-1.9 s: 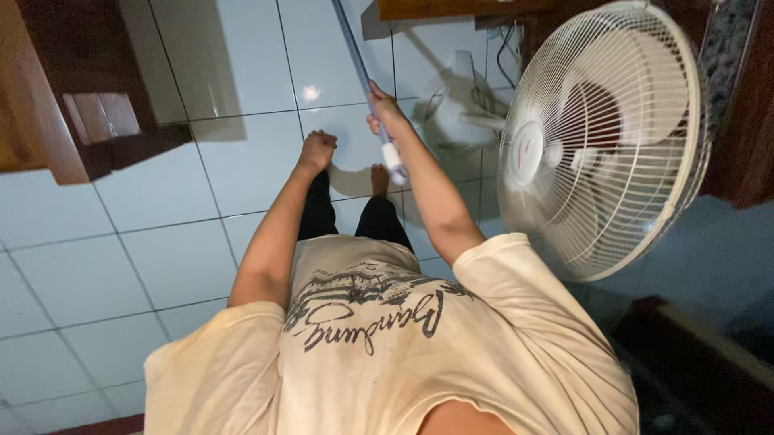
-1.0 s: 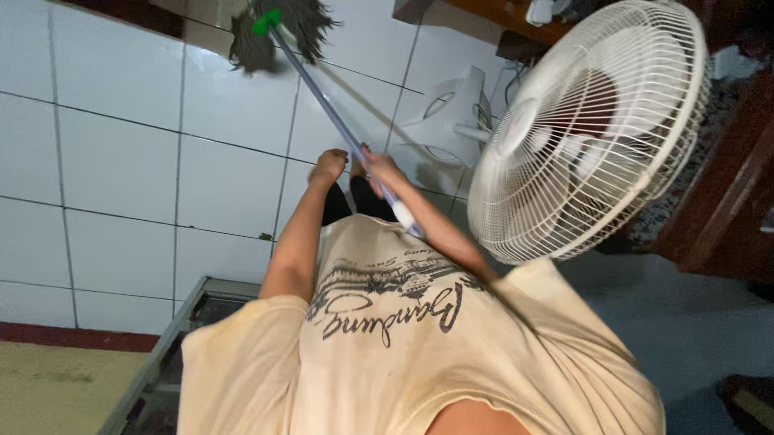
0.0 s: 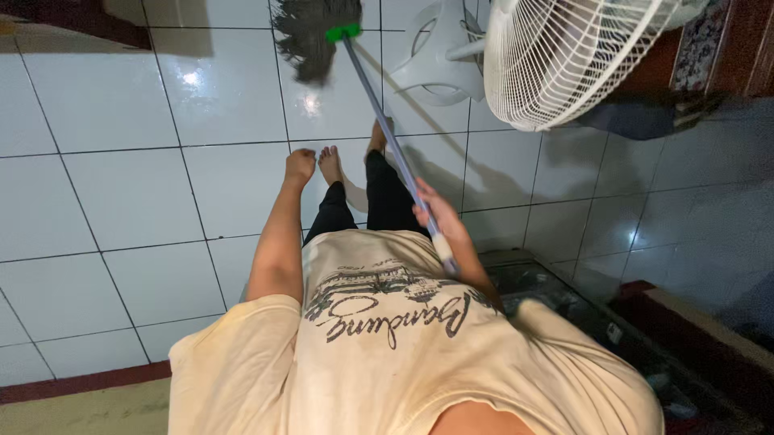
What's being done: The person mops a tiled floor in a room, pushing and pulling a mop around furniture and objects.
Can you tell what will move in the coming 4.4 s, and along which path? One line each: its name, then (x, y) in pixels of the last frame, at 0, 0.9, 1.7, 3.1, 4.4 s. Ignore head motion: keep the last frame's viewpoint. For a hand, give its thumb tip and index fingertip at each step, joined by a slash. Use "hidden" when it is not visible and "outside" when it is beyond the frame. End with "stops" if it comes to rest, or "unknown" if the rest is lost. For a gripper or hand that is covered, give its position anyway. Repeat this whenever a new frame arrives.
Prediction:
string mop with lavender handle and green clamp: (377, 111) (401, 194) (327, 226) (456, 282) (492, 225)
left hand: (314, 151)/(316, 156) (438, 202)/(436, 201) (398, 303)/(397, 294) (472, 271)/(469, 265) (509, 257)/(506, 250)
right hand: (419, 190)/(417, 179) (478, 240)/(470, 235) (389, 235)/(375, 222) (540, 250)/(519, 246) (562, 222)/(541, 209)

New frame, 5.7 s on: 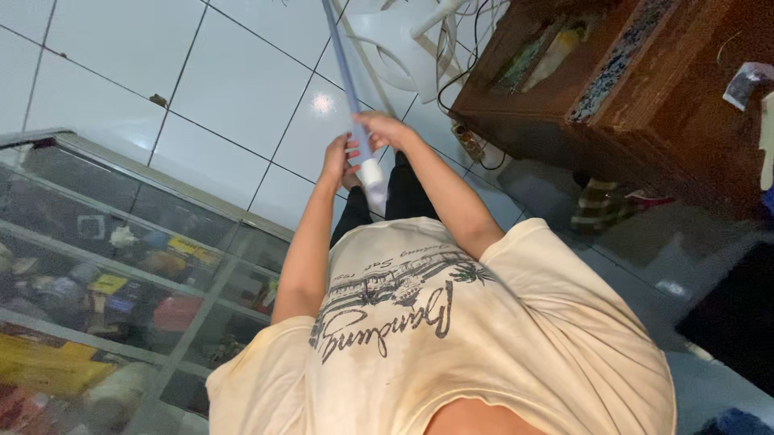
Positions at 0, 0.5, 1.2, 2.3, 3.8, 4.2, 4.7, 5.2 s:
string mop with lavender handle and green clamp: (343, 66) (400, 53) (426, 50) (374, 181) (469, 201) (460, 228) (405, 241) (409, 186)
left hand: (347, 136)/(355, 139) (428, 83)/(419, 80) (452, 72)/(430, 65) (413, 219)/(408, 215) (455, 289)/(456, 282) (461, 271)/(462, 262) (457, 267)/(461, 251) (446, 172)/(443, 164)
right hand: (355, 115)/(355, 123) (455, 20)/outside outside (401, 215)/(397, 214) (497, 219)/(491, 207) (518, 268)/(502, 243) (473, 278)/(454, 258) (518, 99)/(550, 60)

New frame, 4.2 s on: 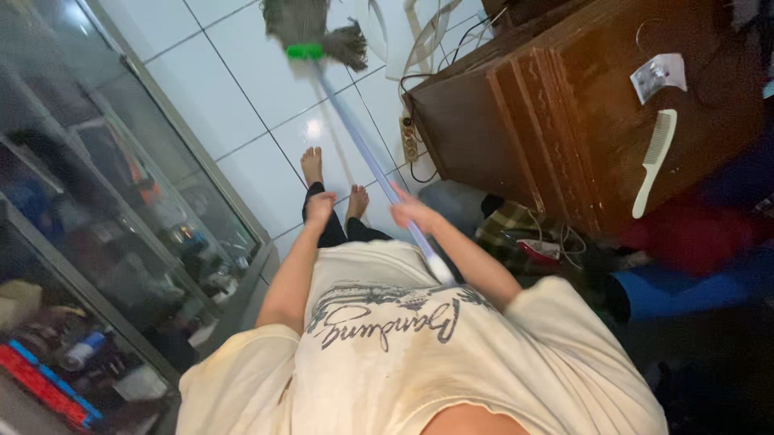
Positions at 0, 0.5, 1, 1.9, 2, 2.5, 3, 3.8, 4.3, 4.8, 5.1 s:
string mop with lavender handle and green clamp: (353, 133) (286, 112) (316, 21) outside outside (294, 96) (214, 125) (332, 250) (237, 185) (287, 279) (300, 304)
left hand: (333, 191)/(339, 186) (330, 179)/(342, 164) (363, 35)/(365, 29) outside (385, 4)/(383, 3) (338, 137)/(333, 128) (245, 215)/(240, 198) (349, 263)/(348, 254) (280, 302)/(280, 298) (282, 287)/(283, 285) (291, 271)/(294, 266)
right hand: (392, 210)/(389, 182) (338, 192)/(331, 168) outside outside outside (333, 164)/(339, 160) (252, 171)/(257, 159) (403, 306)/(396, 284) (272, 205)/(278, 207) (353, 342)/(355, 326) (350, 380)/(349, 364)

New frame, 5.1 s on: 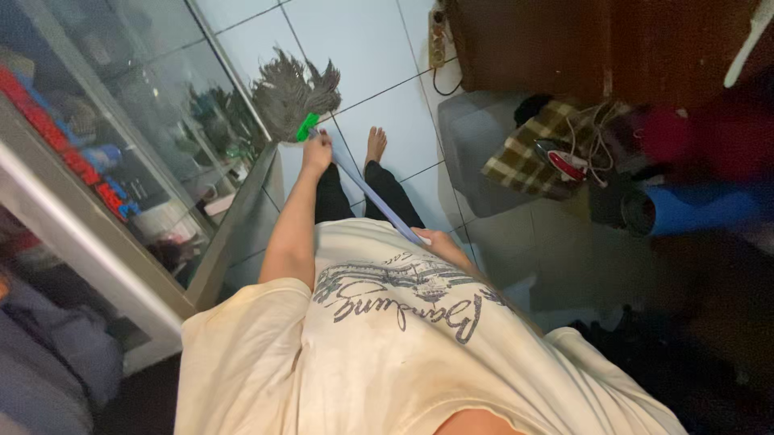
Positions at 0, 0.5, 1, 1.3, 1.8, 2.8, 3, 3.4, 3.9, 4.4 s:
string mop with lavender handle and green clamp: (347, 169) (351, 147) (298, 20) (332, 58) (465, 178) (418, 279) (409, 300) (326, 301) (423, 301) (485, 252)
left hand: (332, 138)/(333, 135) (320, 141)/(323, 138) (292, 163)/(292, 160) (304, 194)/(308, 190) (403, 179)/(400, 176) (393, 256)/(392, 251) (387, 286)/(385, 280) (359, 359)/(358, 353) (390, 318)/(390, 311) (450, 304)/(450, 299)
right hand: (410, 245)/(405, 233) (408, 224)/(409, 209) (323, 68)/(332, 45) (369, 104)/(365, 122) (485, 239)/(483, 223) (478, 326)/(467, 308) (454, 330)/(445, 314) (353, 314)/(344, 298) (471, 358)/(467, 339) (498, 277)/(493, 263)

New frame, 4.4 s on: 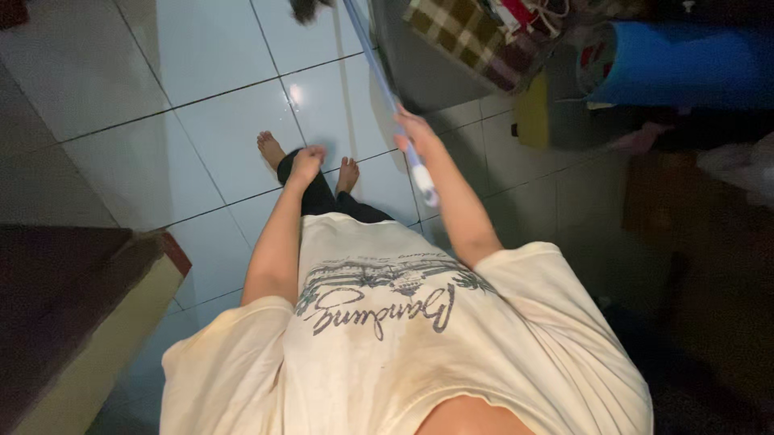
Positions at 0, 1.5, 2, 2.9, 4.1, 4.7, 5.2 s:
string mop with lavender handle and green clamp: (377, 70) outside outside outside outside outside (320, 131)
left hand: (323, 149)/(328, 147) outside outside outside outside (290, 91)/(295, 85) (262, 177)/(270, 179)

